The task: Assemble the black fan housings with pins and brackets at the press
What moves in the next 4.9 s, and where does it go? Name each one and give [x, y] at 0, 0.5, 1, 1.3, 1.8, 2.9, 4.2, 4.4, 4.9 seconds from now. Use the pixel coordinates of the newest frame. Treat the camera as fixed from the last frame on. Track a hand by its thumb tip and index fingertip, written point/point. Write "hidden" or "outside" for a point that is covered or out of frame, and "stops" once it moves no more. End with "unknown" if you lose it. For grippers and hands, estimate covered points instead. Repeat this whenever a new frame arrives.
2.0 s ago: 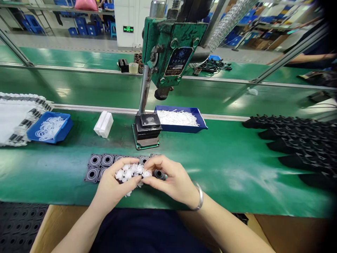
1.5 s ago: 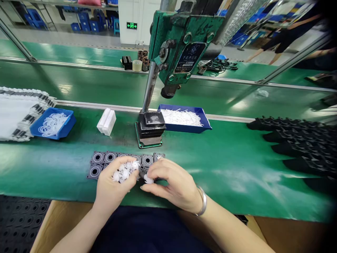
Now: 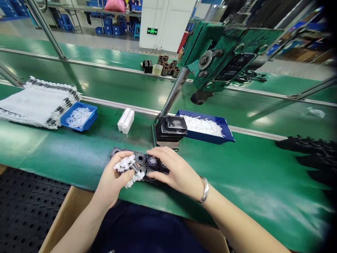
bunch of white impeller rotors: [129, 169] [126, 169] [117, 167] [121, 171] [102, 167] [90, 164] [142, 172] [152, 173] [168, 178]
white impeller rotor: hidden [149, 163] [139, 157] hidden hidden hidden [141, 157] stops
white impeller rotor: hidden hidden hidden [131, 167] [129, 154] hidden [128, 153] stops
left hand: [136, 168]/[131, 155] [135, 171]/[130, 154] [128, 171]/[121, 154] [130, 175]/[123, 153] [109, 168]/[105, 152] [96, 165]/[89, 149] [149, 175]/[139, 157] [159, 176]/[149, 158] [176, 185]/[165, 164]
right hand: [148, 177]/[145, 156] [149, 166]/[150, 157] [138, 165]/[133, 153] [128, 173]/[120, 165] [128, 156]/[123, 151] [112, 154]/[110, 151] [189, 176]/[184, 170] [190, 182]/[185, 173] [175, 199]/[176, 176]

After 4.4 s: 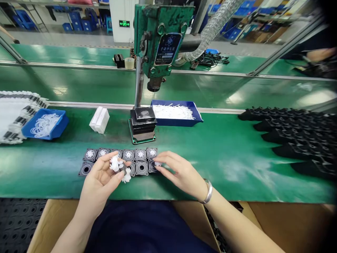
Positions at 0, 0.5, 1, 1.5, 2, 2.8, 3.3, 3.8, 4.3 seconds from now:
bunch of white impeller rotors: [120, 167] [137, 169] [128, 165] [130, 169] [110, 167] [100, 170] [88, 166] hidden hidden
white impeller rotor: hidden [148, 176] [152, 164] hidden hidden hidden hidden hidden hidden
white impeller rotor: hidden hidden hidden hidden hidden hidden hidden [97, 163] [92, 170]
white impeller rotor: hidden hidden hidden hidden hidden hidden hidden [69, 169] [80, 170]
left hand: [125, 169]/[118, 153] [143, 174]/[135, 156] [134, 169]/[126, 154] [134, 177]/[126, 158] [112, 171]/[109, 155] [100, 172]/[96, 158] [87, 174]/[81, 162] [71, 176]/[74, 169] [83, 171]/[88, 157]
right hand: [159, 168]/[153, 161] [143, 187]/[142, 165] [155, 166]/[150, 161] [132, 186]/[132, 162] [135, 163]/[133, 159] [114, 173]/[114, 163] [110, 176]/[102, 165] [99, 166]/[93, 161] [104, 169]/[95, 161]

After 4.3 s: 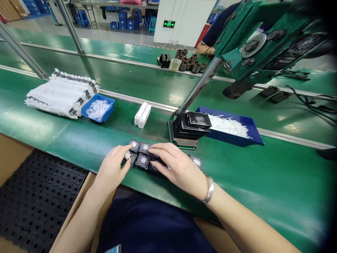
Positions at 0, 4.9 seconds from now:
left hand: [129, 157]/[135, 146] [220, 70]/[218, 64]
right hand: [154, 163]/[147, 152] [212, 107]/[213, 107]

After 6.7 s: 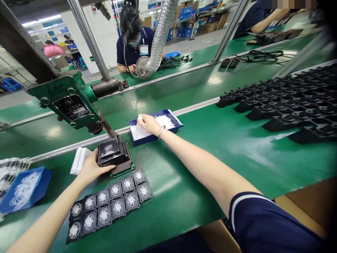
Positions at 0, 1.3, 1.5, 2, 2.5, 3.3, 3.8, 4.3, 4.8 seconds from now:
bunch of white pins: [140, 117] [141, 118] [141, 117] [141, 118] [141, 119] [140, 121] [143, 115] [163, 165] [172, 163]
left hand: [114, 164]/[106, 150] [114, 163]/[105, 146] [114, 160]/[104, 143] [115, 161]/[105, 145] [109, 157]/[105, 143] [106, 159]/[98, 142] [138, 174]/[134, 155] [154, 141]/[166, 146] [179, 159]/[180, 159]
right hand: [135, 120]/[139, 123] [136, 119]/[141, 124] [135, 119]/[141, 124] [135, 120]/[140, 123] [135, 121]/[139, 123] [135, 122]/[138, 121] [135, 115]/[137, 116] [151, 157]/[160, 158] [178, 168]/[179, 172]

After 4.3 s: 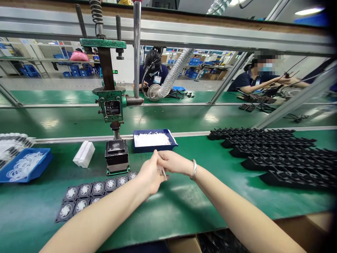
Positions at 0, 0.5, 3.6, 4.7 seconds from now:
bunch of white pins: [161, 167] [166, 172] [175, 197] [171, 188]
left hand: [157, 146]/[166, 154] [173, 169]/[174, 169] [187, 209]/[178, 206] [182, 189]/[181, 190]
right hand: [152, 159]/[159, 162] [170, 177]/[170, 180] [122, 166]/[126, 152] [169, 211]/[163, 180]

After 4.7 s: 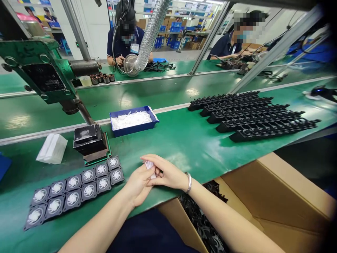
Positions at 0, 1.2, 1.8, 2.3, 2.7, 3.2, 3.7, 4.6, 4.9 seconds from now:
bunch of white pins: [149, 166] [124, 192] [108, 200] [111, 207] [103, 207] [109, 200] [115, 200] [111, 201] [110, 203]
single white pin: hidden hidden [110, 196] [107, 159] [108, 159] [108, 161] [107, 163] hidden hidden
left hand: [159, 165]/[159, 166] [132, 190]/[137, 204] [113, 197]/[121, 210] [116, 205]/[124, 216] [108, 204]/[117, 217] [112, 198]/[121, 206] [117, 199]/[126, 207] [114, 200]/[123, 205] [112, 202]/[121, 207]
right hand: [148, 188]/[141, 160] [123, 189]/[134, 191] [108, 197]/[117, 197] [110, 156]/[109, 158] [109, 157]/[111, 158] [107, 161]/[112, 153] [107, 163]/[112, 164] [116, 175]/[117, 178] [113, 172]/[111, 174]

